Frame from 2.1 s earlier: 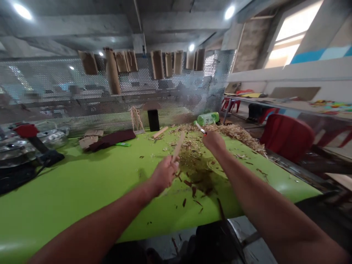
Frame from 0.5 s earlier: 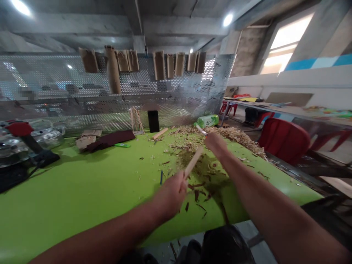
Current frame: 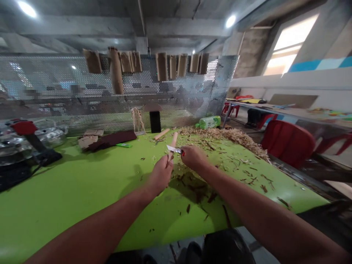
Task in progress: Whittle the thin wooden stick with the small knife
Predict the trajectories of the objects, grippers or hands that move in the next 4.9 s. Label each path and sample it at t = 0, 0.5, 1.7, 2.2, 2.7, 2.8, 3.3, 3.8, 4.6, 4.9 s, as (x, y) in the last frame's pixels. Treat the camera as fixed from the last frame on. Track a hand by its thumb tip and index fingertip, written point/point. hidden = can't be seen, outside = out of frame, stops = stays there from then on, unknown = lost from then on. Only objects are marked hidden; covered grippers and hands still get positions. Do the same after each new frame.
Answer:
thin wooden stick: (172, 150) (200, 172) (196, 172) (171, 148) (187, 159) (174, 151) (173, 151) (193, 166) (169, 153) (159, 144)
small knife with red handle: (181, 152) (206, 138) hidden (181, 150) (204, 137) (202, 138) (180, 150) (207, 135) (197, 145) (186, 150)
left hand: (173, 162)/(176, 161) (189, 177)/(190, 181) (186, 175)/(187, 180) (173, 161)/(174, 160) (184, 170)/(186, 170) (177, 165)/(179, 164) (173, 162)/(175, 165) (185, 173)/(186, 176) (160, 149)/(162, 149) (156, 143)/(154, 137)
right hand: (183, 152)/(182, 155) (207, 142)/(205, 143) unknown

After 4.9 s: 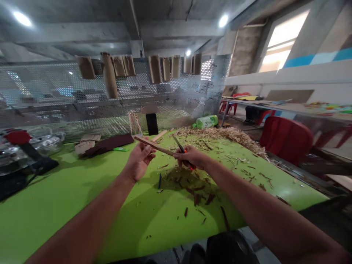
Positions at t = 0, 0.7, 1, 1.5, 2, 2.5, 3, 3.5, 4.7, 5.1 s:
thin wooden stick: (156, 147) (158, 150) (164, 154) (166, 157) (184, 168) (165, 158) (166, 158) (170, 160) (176, 163) (167, 159)
small knife with red handle: (183, 151) (179, 153) (174, 155) (177, 155) (218, 134) (181, 150) (177, 154) (196, 139) (206, 137) (179, 152)
left hand: (152, 146)/(150, 140) (162, 156)/(163, 152) (169, 159)/(167, 161) (170, 158)/(172, 160) (183, 173)/(183, 172) (170, 163)/(170, 160) (169, 161)/(172, 158) (173, 165)/(176, 161) (180, 171)/(181, 164) (171, 164)/(173, 161)
right hand: (173, 156)/(177, 159) (173, 155)/(175, 158) (176, 158)/(175, 159) (179, 154)/(179, 156) (211, 139)/(210, 140) (182, 152)/(181, 153) (178, 154)/(178, 155) (196, 143)/(194, 144) (204, 142)/(203, 143) (181, 154)/(180, 155)

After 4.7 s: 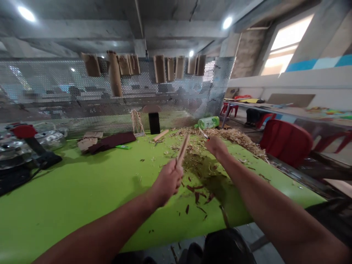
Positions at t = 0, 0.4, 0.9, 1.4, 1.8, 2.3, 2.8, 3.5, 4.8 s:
thin wooden stick: (179, 161) (169, 158) (170, 158) (174, 160) (170, 157) (161, 155) (175, 162) (164, 160) (182, 172)
small knife with red handle: (207, 137) (181, 152) (179, 154) (180, 152) (181, 150) (172, 150) (186, 140) (176, 151) (195, 140)
left hand: (182, 170)/(183, 163) (173, 163)/(175, 159) (174, 161)/(176, 161) (180, 167)/(182, 164) (173, 160)/(175, 156) (168, 155)/(168, 157) (182, 170)/(185, 169) (171, 159)/(170, 162) (183, 169)/(185, 166)
right hand: (206, 142)/(204, 143) (182, 153)/(182, 155) (181, 155)/(181, 155) unknown

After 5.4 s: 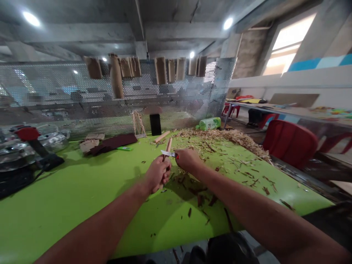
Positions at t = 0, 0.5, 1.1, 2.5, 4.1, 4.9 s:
thin wooden stick: (164, 161) (183, 171) (173, 165) (186, 165) (182, 157) (171, 160)
small knife with red handle: (175, 155) (182, 151) (191, 144) (202, 138) (206, 137) (188, 146)
left hand: (172, 160)/(170, 163) (183, 170)/(185, 168) (178, 169)/(178, 170) (181, 170)/(183, 171) (185, 170)/(187, 169) (174, 165)/(175, 164)

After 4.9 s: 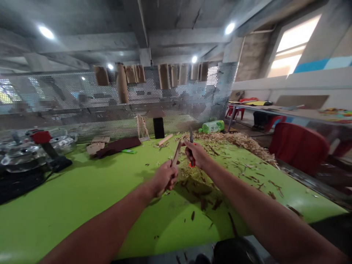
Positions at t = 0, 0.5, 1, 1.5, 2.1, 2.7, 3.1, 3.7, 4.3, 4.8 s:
thin wooden stick: (174, 163) (170, 160) (177, 163) (177, 166) (168, 172) (172, 175) (168, 174) (183, 184) (167, 173) (169, 173)
small knife with red handle: (191, 149) (180, 156) (192, 144) (194, 149) (180, 157) (201, 141) (180, 157) (203, 142) (179, 157) (181, 154)
left hand: (178, 168)/(178, 167) (174, 164)/(175, 165) (183, 171)/(185, 174) (181, 172)/(183, 171) (174, 162)/(174, 162) (181, 167)/(182, 163) (175, 164)/(176, 164) (188, 174)/(188, 168) (176, 163)/(176, 164) (176, 163)/(178, 161)
right hand: (184, 142)/(184, 149) (182, 157)/(182, 159) (196, 148)/(196, 150) (186, 143)/(185, 149) (182, 160)/(181, 161) (200, 146)/(199, 148) (181, 158)/(181, 160) (202, 148)/(201, 149) (181, 157)/(181, 160) (183, 154)/(183, 155)

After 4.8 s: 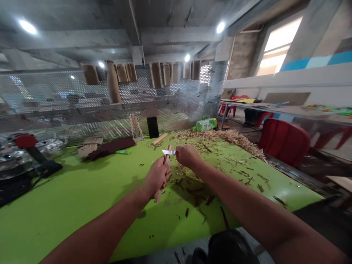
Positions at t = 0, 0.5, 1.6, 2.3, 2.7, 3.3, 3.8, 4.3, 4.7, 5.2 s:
thin wooden stick: (164, 172) (166, 172) (164, 172) (165, 159) (163, 154) (165, 155) (168, 155) (170, 159) (169, 163) (163, 160)
small knife with red handle: (176, 153) (199, 139) (192, 146) (190, 147) (172, 158) (172, 158) (176, 153) (192, 145) (180, 151) (171, 160)
left hand: (170, 162)/(172, 160) (174, 165)/(175, 160) (171, 163)/(173, 163) (169, 165)/(171, 162) (167, 162)/(165, 163) (168, 161)/(169, 165) (172, 165)/(172, 170) (173, 166)/(175, 168) (175, 167)/(174, 165) (169, 163)/(167, 165)
right hand: (177, 153)/(178, 154) (199, 144)/(198, 145) (184, 142)/(182, 147) (180, 142)/(181, 147) (174, 160)/(174, 162) (174, 157)/(175, 160) (182, 149)/(183, 150) (183, 139)/(181, 144) (173, 146)/(175, 153) (174, 160)/(174, 162)

